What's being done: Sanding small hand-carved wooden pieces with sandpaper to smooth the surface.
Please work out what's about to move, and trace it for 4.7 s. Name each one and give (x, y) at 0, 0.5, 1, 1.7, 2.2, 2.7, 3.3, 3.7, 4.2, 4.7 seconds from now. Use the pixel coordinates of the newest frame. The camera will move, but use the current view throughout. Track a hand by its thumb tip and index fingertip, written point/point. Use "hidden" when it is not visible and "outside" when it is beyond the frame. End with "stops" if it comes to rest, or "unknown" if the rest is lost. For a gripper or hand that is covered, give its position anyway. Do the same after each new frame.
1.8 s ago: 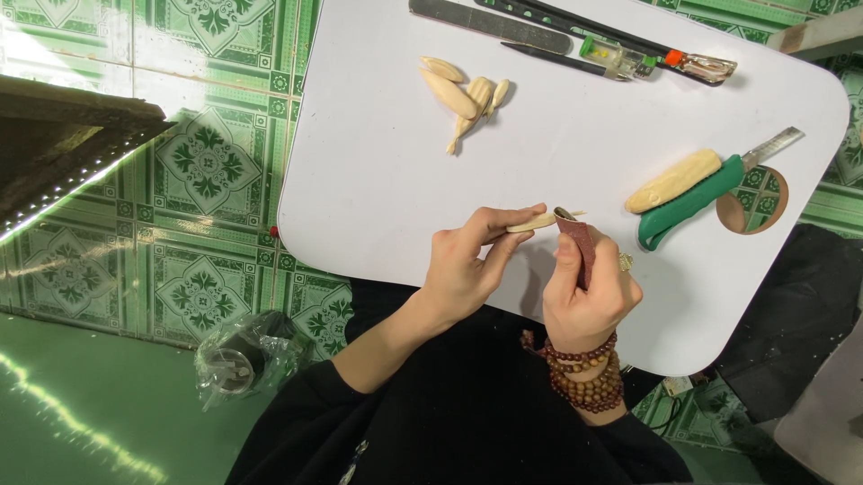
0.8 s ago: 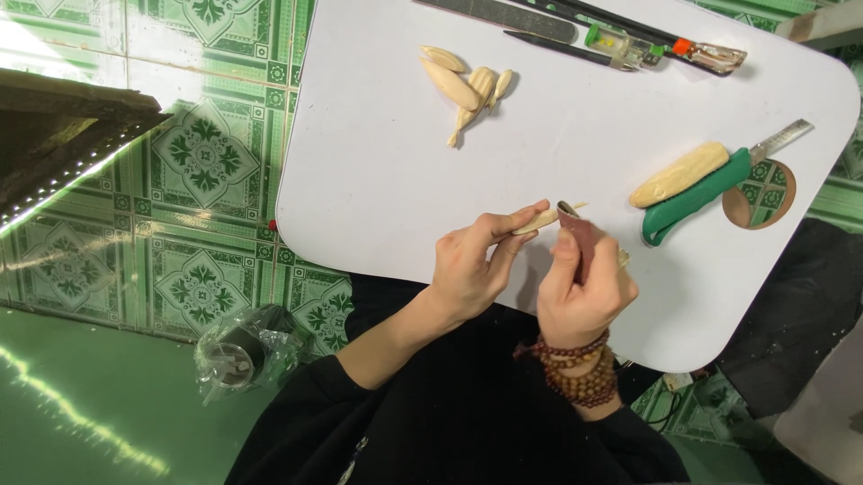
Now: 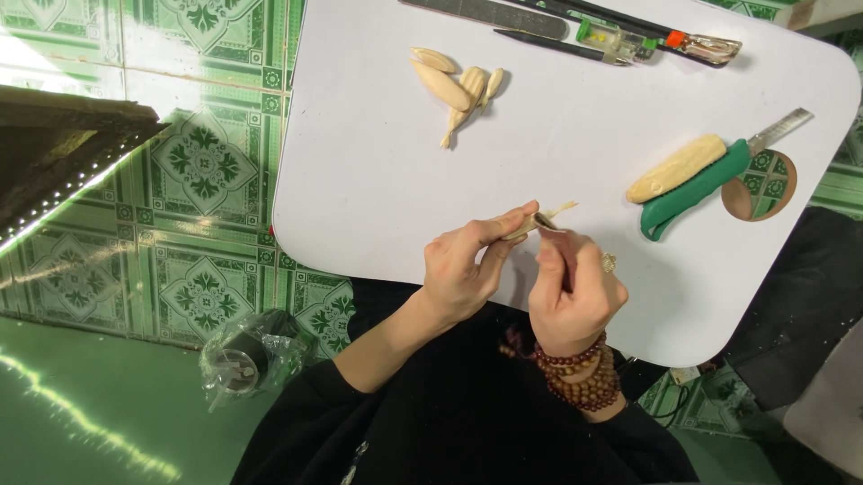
slender carved wooden piece: (534, 221) (544, 226) (547, 223) (552, 230) (553, 227) (555, 227) (554, 232) (552, 232) stops
folded reddish-brown sandpaper: (561, 249) (582, 245) (595, 247) (603, 252) (598, 251) (616, 253) (586, 252) (587, 246) (567, 249) (569, 247)
left hand: (523, 234)/(523, 222) (532, 239)/(530, 224) (533, 234)/(532, 221) (534, 240)/(536, 234) (531, 238)/(546, 228) (538, 240)/(563, 217) (537, 244)/(561, 223) stops
right hand: (550, 238)/(551, 248) (574, 234)/(570, 257) (587, 237)/(576, 268) (591, 238)/(580, 266) (586, 240)/(586, 257) (596, 242)/(596, 257) (576, 239)/(586, 244) (582, 229)/(589, 232) (564, 240)/(570, 235) (571, 241)/(576, 233)

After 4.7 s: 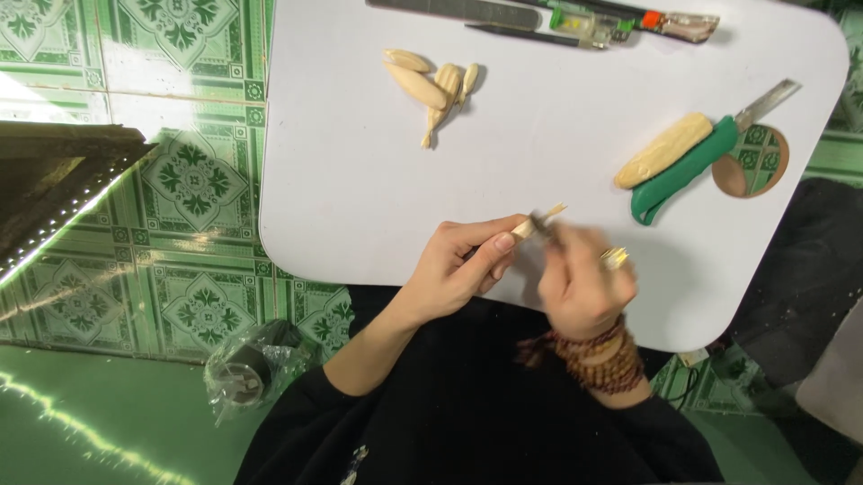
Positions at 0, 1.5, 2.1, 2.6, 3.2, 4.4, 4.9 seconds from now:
folded reddish-brown sandpaper: (550, 238) (547, 237) (542, 235) (555, 231) (559, 237) (545, 228) (560, 217)
left hand: (506, 238)/(536, 219) (498, 234)/(533, 220) (501, 235)/(531, 212) (506, 234)/(537, 210) (518, 234)/(524, 208) (509, 223)/(516, 208) (509, 227)/(518, 212)
right hand: (551, 232)/(556, 224) (546, 236)/(550, 231) (539, 231)/(545, 224) (548, 225)/(556, 221) (549, 231)/(559, 235) (541, 217)/(546, 231) (553, 216)/(558, 221)

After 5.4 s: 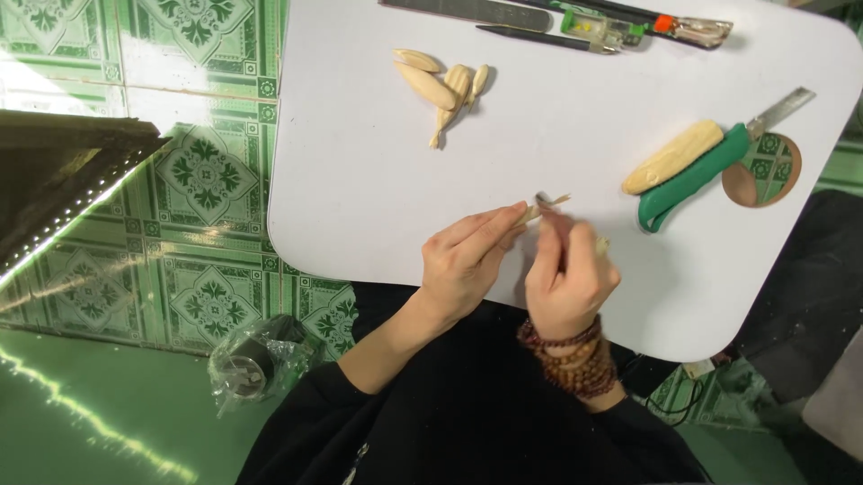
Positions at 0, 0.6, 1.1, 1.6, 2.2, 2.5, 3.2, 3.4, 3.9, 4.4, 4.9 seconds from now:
slender carved wooden piece: (531, 213) (530, 210) (527, 214) (502, 201) (489, 196) (485, 194) stops
folded reddish-brown sandpaper: (557, 224) (562, 222) (558, 226) (549, 222) (517, 220) (507, 220) (502, 209) (505, 202) (495, 210) (501, 203) (503, 203)
left hand: (512, 224)/(522, 210) (516, 225)/(520, 206) (515, 226)/(518, 209) (494, 208)/(496, 196) (472, 209)/(474, 199) (470, 204)/(471, 197) stops
right hand: (546, 217)/(552, 235) (555, 216)/(556, 225) (551, 222)/(553, 232) (546, 221)/(553, 222) (508, 220)/(520, 216) (499, 220)/(510, 220) (493, 207)/(503, 207) (496, 200)/(508, 200) (486, 210)/(497, 211) (494, 202)/(502, 206) (493, 201)/(503, 204)

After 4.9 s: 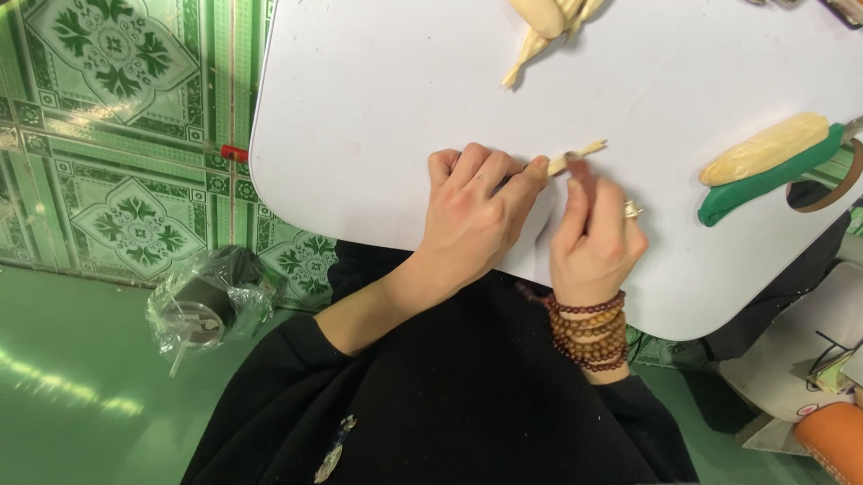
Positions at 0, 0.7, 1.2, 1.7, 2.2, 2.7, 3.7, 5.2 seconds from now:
folded reddish-brown sandpaper: (583, 179) (559, 189) (569, 185) (564, 190) (569, 180) (591, 176) (560, 190) (658, 215)
left hand: (537, 170)/(542, 161) (536, 171)/(541, 165) (537, 169)/(543, 163) (534, 173)/(540, 165) (534, 171)/(542, 164) (534, 171)/(542, 169) (535, 170)/(536, 171) (557, 182)/(561, 165)
right hand: (573, 175)/(579, 178) (546, 183)/(552, 194) (564, 182)/(568, 193) (554, 182)/(567, 184) (565, 181)/(570, 193) (587, 172)/(590, 193) (552, 184)/(561, 210) (657, 209)/(650, 213)

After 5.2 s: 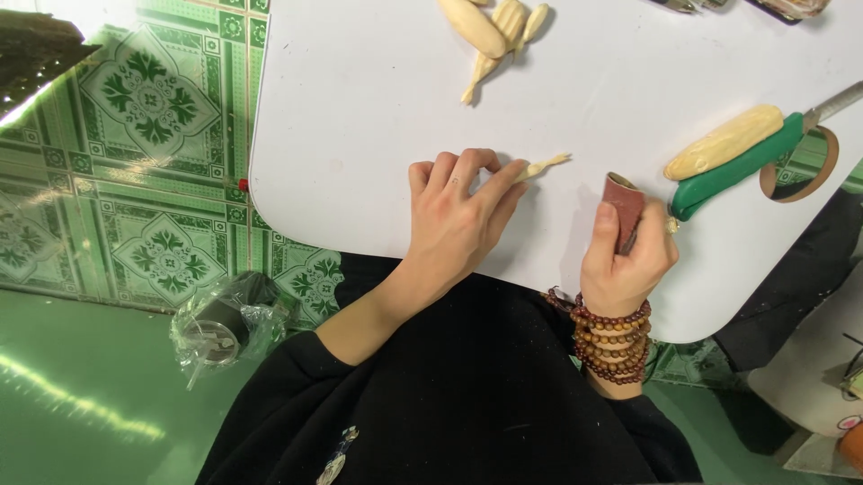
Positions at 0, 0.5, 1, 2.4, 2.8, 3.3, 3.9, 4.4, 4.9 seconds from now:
folded reddish-brown sandpaper: (623, 207) (604, 204) (560, 193) stops
left hand: (519, 182)/(519, 165) (527, 177)/(534, 176) (520, 175)/(526, 177) (516, 176)/(517, 168) (510, 176)/(513, 168) (514, 177)/(514, 168) (508, 178)/(521, 155) (510, 177)/(507, 176) (507, 183)/(507, 175)
right hand: (619, 201)/(617, 207) (591, 196)/(603, 180) (555, 189)/(560, 185) (549, 190)/(554, 191) (553, 188)/(561, 196) (549, 189)/(557, 204) (552, 192)/(563, 202) stops

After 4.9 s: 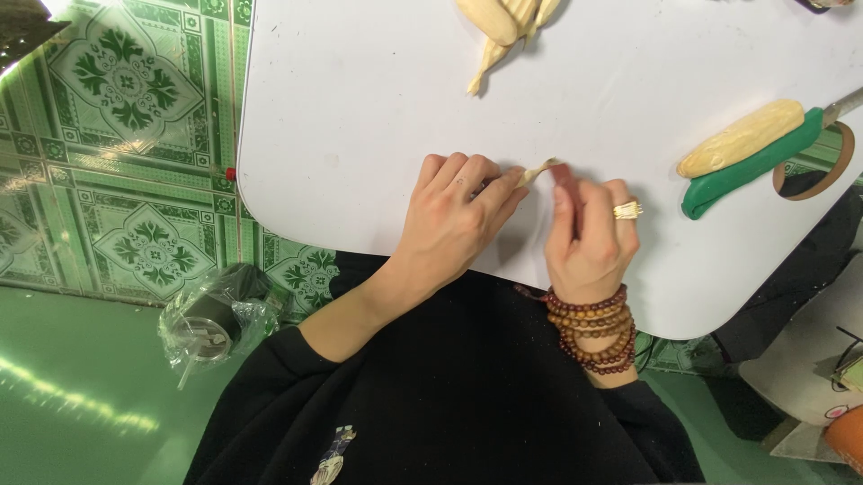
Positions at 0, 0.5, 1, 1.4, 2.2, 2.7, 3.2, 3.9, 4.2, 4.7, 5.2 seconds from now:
folded reddish-brown sandpaper: (568, 193) (563, 194) (561, 188) (554, 187) (551, 183) (560, 173) (544, 175) (549, 173) (543, 175) (565, 167) (564, 164)
right hand: (559, 187)/(572, 195) (555, 189)/(566, 200) (558, 184)/(562, 196) (547, 185)/(558, 198) (543, 180)/(556, 192) (554, 171)/(565, 181) (536, 173)/(547, 184) (541, 170)/(553, 184) (540, 172)/(548, 186) (555, 165)/(569, 177) (561, 163)/(566, 179)

